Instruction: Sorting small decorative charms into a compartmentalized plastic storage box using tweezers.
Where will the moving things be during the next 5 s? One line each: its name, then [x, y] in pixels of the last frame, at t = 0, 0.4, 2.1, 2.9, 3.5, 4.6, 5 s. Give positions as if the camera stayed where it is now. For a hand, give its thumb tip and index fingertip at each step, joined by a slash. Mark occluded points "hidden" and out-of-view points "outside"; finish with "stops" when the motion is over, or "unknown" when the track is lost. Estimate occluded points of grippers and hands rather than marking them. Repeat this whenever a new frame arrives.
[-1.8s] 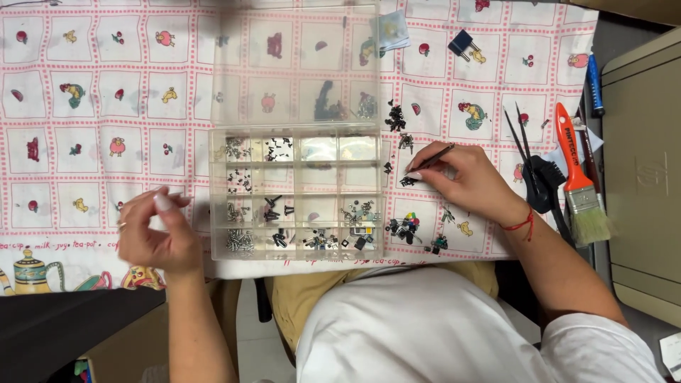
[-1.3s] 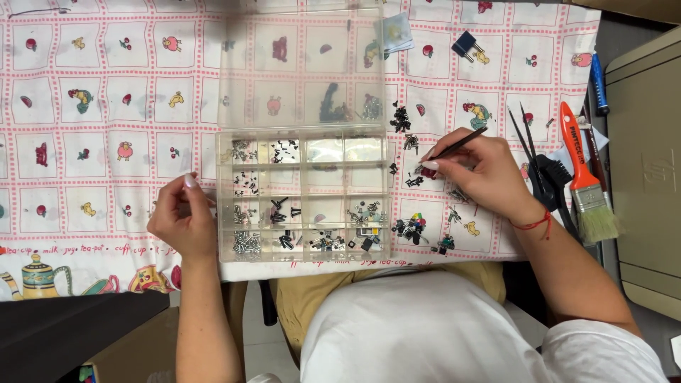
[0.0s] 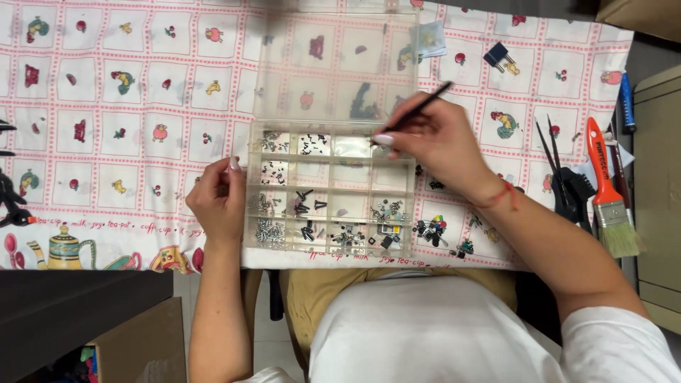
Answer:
black tweezers: [413, 112] [338, 105] hidden [472, 168] [478, 155] [451, 123] [490, 167]
right hand: [384, 140]/[389, 122] [334, 127]/[324, 110] unknown

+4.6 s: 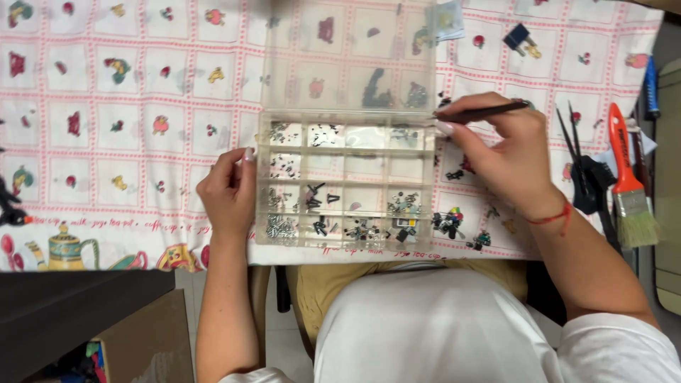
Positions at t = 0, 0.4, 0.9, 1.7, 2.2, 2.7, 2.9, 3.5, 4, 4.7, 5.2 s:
black tweezers: [479, 113] [513, 158] [502, 162] [402, 115] [346, 121] [498, 114] [512, 141] [494, 166] [499, 163] [518, 150] [463, 115]
right hand: [445, 124]/[442, 114] [493, 167]/[488, 157] [487, 170]/[480, 164] [380, 125]/[372, 125] [349, 130]/[329, 123] [459, 123]/[457, 114] [487, 150]/[482, 142] [478, 176]/[471, 168] [482, 172]/[477, 164] [486, 166]/[490, 153] [426, 138]/[431, 123]

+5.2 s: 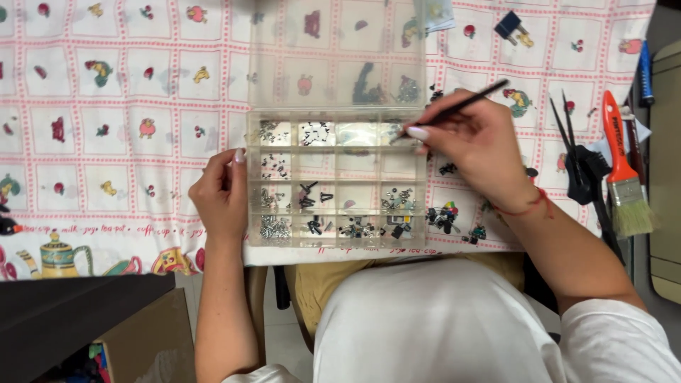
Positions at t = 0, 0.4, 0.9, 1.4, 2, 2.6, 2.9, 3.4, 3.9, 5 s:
black tweezers: [452, 109] [350, 93] [359, 95] [497, 105] [496, 153] [503, 153] [511, 147] [389, 110] [355, 91] [503, 159]
right hand: [416, 134]/[420, 118] [341, 116]/[330, 104] [341, 118]/[336, 111] [454, 121]/[459, 107] [477, 163]/[473, 153] [480, 163]/[479, 151] [480, 158]/[480, 145] [365, 129]/[360, 122] [345, 116]/[335, 108] [475, 167]/[479, 156]

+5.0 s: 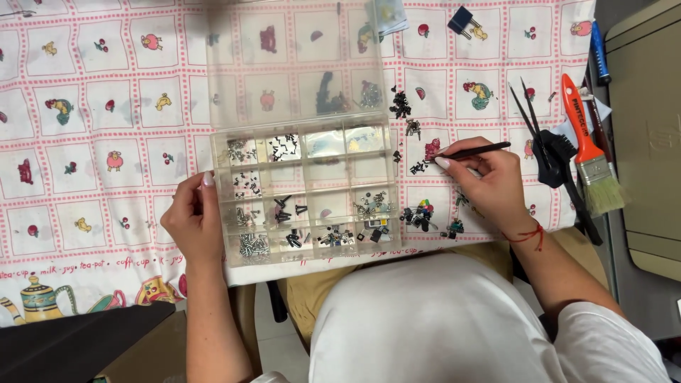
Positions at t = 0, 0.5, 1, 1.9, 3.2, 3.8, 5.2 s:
black tweezers: [469, 152] [477, 145] [396, 117] [323, 111] [466, 156] [468, 155] [313, 119]
right hand: [444, 162]/[445, 152] [445, 154]/[445, 147] [362, 130]/[359, 123] [311, 130]/[302, 120] [442, 165]/[442, 156] [446, 163]/[445, 158] [304, 138]/[291, 133]

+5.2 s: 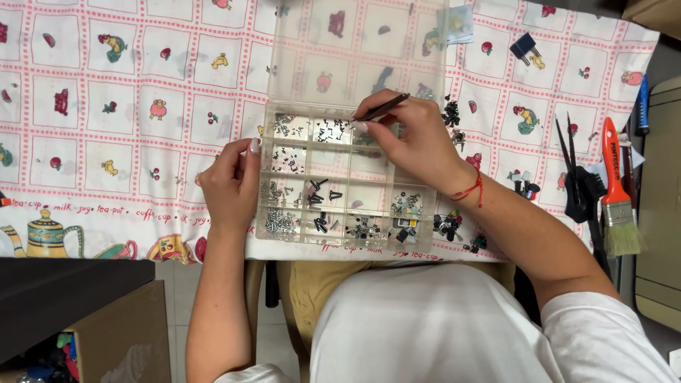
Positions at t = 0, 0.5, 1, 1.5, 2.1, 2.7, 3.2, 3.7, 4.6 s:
black tweezers: [381, 109] [504, 126] [527, 177] [509, 179] [507, 183] [487, 155] [394, 116] [391, 117] [441, 142]
right hand: [366, 125]/[357, 117] [456, 141]/[467, 124] [490, 180]/[502, 169] [481, 180]/[488, 173] [479, 181]/[484, 176] [451, 158]/[454, 146] [381, 124]/[369, 113] [381, 124]/[369, 114] [412, 145]/[411, 132]

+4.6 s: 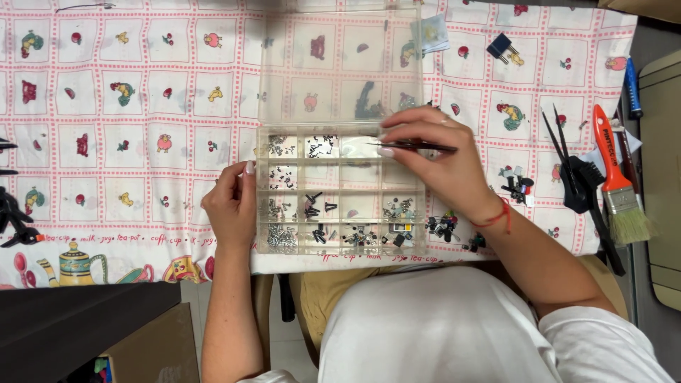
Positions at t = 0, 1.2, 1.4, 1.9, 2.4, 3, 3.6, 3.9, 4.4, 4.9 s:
black tweezers: [413, 146] [500, 178] [501, 174] [487, 179] [490, 168] [363, 131] [370, 129] [415, 134] [524, 165] [495, 179]
right hand: [387, 152]/[383, 140] [503, 182]/[496, 175] [502, 175]/[492, 174] [492, 176]/[492, 180] [507, 156]/[489, 163] [381, 111]/[371, 128] [398, 118]/[379, 127] [412, 135]/[416, 129] [508, 166]/[524, 163] [485, 178]/[496, 174]

